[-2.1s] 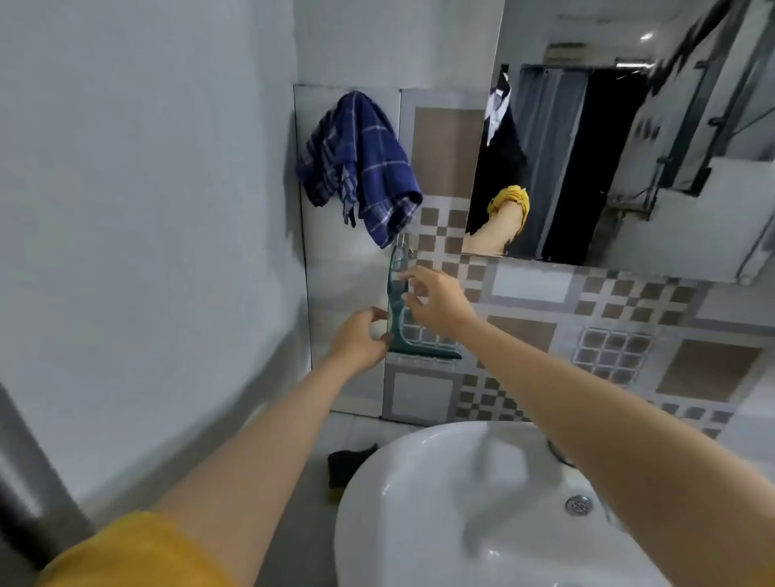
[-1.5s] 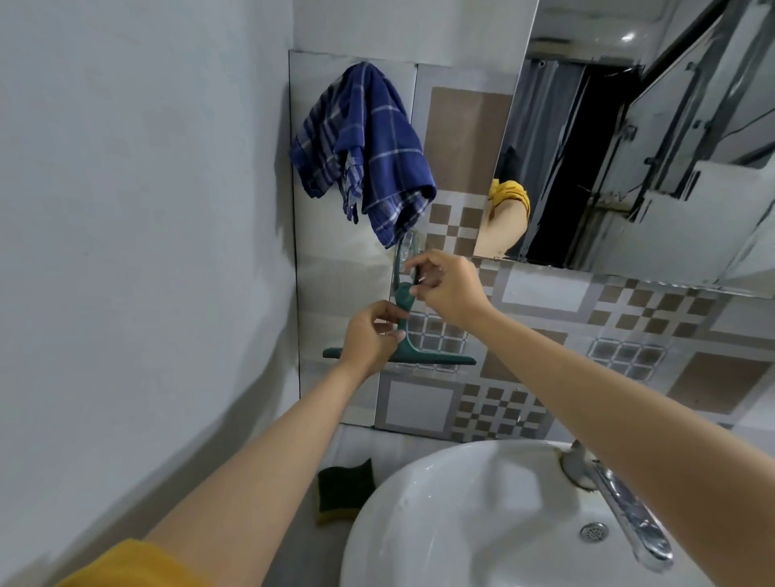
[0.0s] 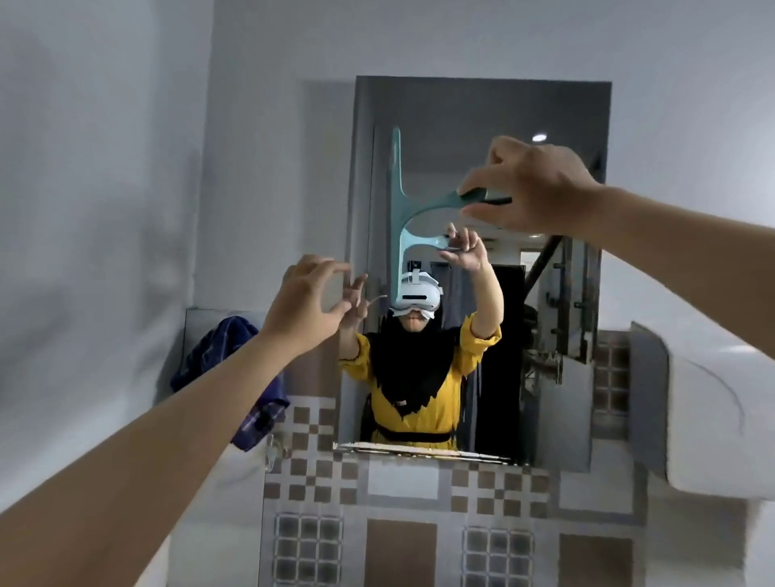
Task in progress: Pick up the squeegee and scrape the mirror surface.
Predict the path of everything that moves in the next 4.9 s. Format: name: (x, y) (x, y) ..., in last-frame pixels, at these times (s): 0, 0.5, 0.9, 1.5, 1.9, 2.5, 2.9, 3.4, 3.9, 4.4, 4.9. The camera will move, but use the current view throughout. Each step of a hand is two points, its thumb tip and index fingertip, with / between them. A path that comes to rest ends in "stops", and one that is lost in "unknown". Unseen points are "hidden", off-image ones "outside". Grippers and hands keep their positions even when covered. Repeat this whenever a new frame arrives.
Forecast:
teal squeegee: (421, 203) (380, 121) (386, 132) (529, 132) (567, 143) (512, 193) (405, 206) (398, 222) (468, 231) (551, 254) (517, 274)
left hand: (347, 306)/(344, 268) (350, 317)/(352, 246) (349, 318)/(350, 247) (341, 318)/(351, 245) (339, 318)/(348, 247) (347, 318)/(347, 249) (350, 316)/(346, 247) (354, 359)/(349, 280) stops
right hand: (465, 210)/(463, 190) (412, 120)/(411, 99) (414, 131)/(415, 115) (561, 138)/(567, 125) (600, 161)/(609, 163) (507, 196)/(512, 210) (393, 217)/(402, 227) (399, 251)/(415, 252) (492, 266)/(503, 250) (567, 292)/(578, 287) (504, 288)/(516, 300)

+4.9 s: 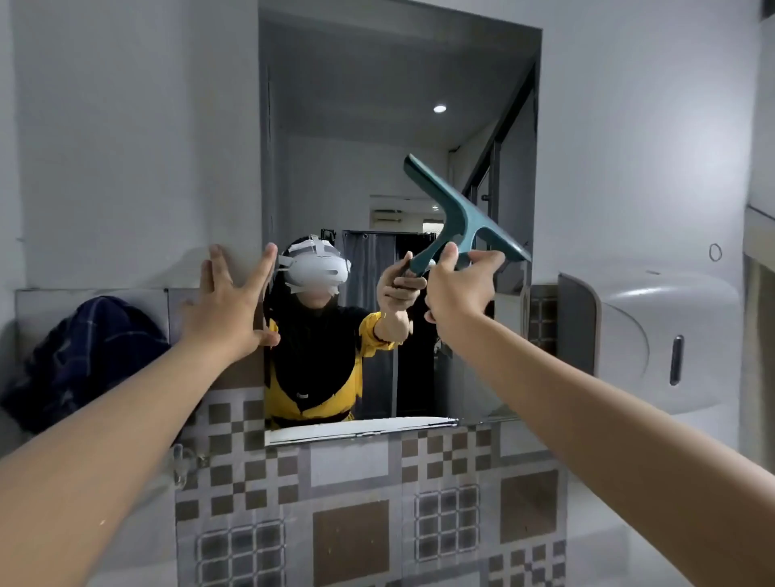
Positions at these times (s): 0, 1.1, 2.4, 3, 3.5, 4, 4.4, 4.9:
teal squeegee: (467, 228) (338, 236) (484, 285) (388, 288) (291, 311) (305, 310) (312, 277) (379, 291)
left hand: (281, 333)/(270, 240) (279, 378)/(258, 303) (278, 376)/(260, 299) (282, 382)/(261, 302) (273, 419)/(259, 337) (270, 425)/(258, 341) (271, 420)/(259, 340) (275, 405)/(256, 333)
right hand: (454, 243)/(466, 257) (357, 281)/(371, 266) (476, 322)/(491, 325) (353, 300)/(367, 314) (294, 362)/(316, 352) (319, 359)/(336, 342) (320, 326)/(338, 312) (406, 339)/(417, 321)

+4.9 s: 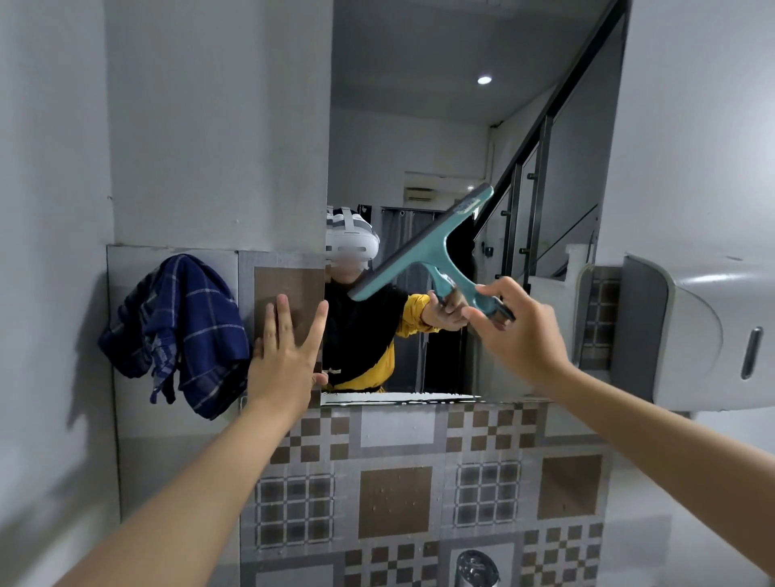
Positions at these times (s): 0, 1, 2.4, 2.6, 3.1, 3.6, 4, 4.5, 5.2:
teal squeegee: (442, 263) (545, 307) (406, 325) (415, 318) (459, 323) (541, 348) (548, 378) (522, 391) (389, 393)
left hand: (331, 369)/(318, 298) (329, 375)/(319, 302) (324, 409)/(319, 343) (321, 410)/(318, 349) (325, 403)/(319, 350) (324, 402)/(318, 353) (325, 403)/(317, 354) (325, 401)/(317, 353) (297, 430)/(287, 359)
right hand: (467, 311)/(478, 295) (555, 355)/(568, 352) (396, 381)/(413, 372) (418, 378)/(432, 364) (485, 382)/(496, 362) (569, 409)/(581, 389) (551, 433)/(566, 431) (513, 415)/(516, 428) (354, 429)/(370, 436)

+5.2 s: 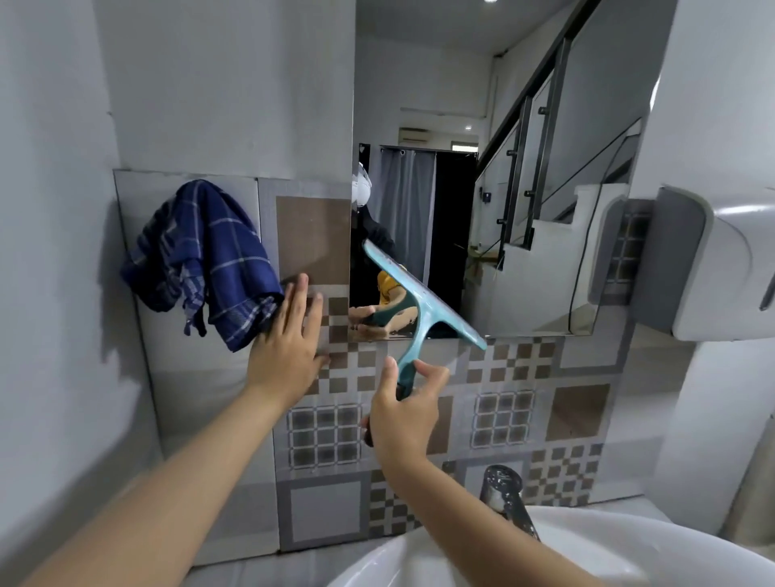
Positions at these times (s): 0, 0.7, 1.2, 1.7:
teal squeegee: (423, 324) (416, 380) (439, 407) (399, 431)
left hand: (325, 363)/(311, 295) (318, 367)/(310, 298) (329, 393)/(340, 332) (420, 431)/(435, 416)
right hand: (389, 359)/(406, 365) (406, 431)/(419, 432) (450, 450)/(462, 445) (453, 472)/(448, 434)

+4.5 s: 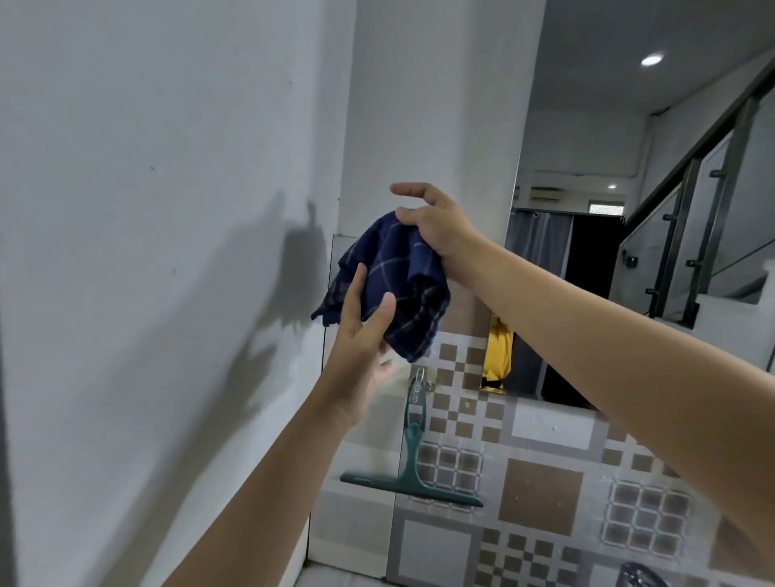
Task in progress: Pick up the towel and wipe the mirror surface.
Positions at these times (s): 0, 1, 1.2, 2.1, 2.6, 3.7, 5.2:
blue plaid towel: (390, 281) (662, 421) (760, 437) outside outside outside outside
left hand: (398, 293)/(374, 258) (701, 356)/(713, 311) (772, 337)/outside outside (593, 201)/(563, 100) (532, 233)/(534, 120) (523, 223)/(546, 115)
right hand: (398, 215)/(389, 192) (771, 422)/outside outside outside outside outside (765, 48)/outside

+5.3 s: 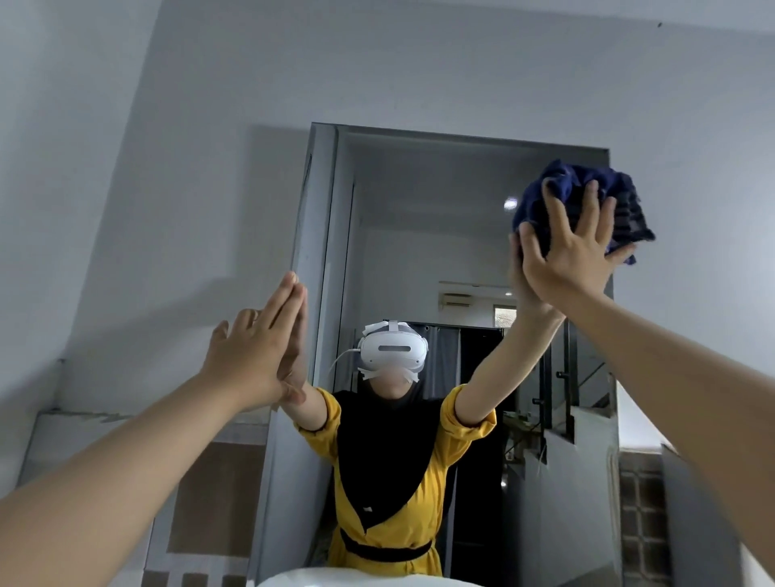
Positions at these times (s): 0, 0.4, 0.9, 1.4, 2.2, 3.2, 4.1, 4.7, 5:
blue plaid towel: (584, 212) (545, 270) (410, 220) (359, 243) (614, 311) (382, 288) (429, 327) (562, 432) (459, 427)
left hand: (301, 381)/(297, 274) (302, 386)/(298, 276) (298, 439)/(284, 329) (285, 449)/(279, 332) (286, 449)/(281, 333) (272, 464)/(267, 374) (270, 459)/(273, 396) (264, 478)/(271, 418) (262, 509)/(264, 444)
right hand: (526, 225)/(547, 190) (483, 244)/(513, 232) (343, 211)/(366, 186) (326, 289)/(317, 256) (555, 314)/(582, 281) (318, 296)/(337, 258) (390, 376)/(395, 338) (498, 406)/(544, 380) (394, 416)/(430, 384)

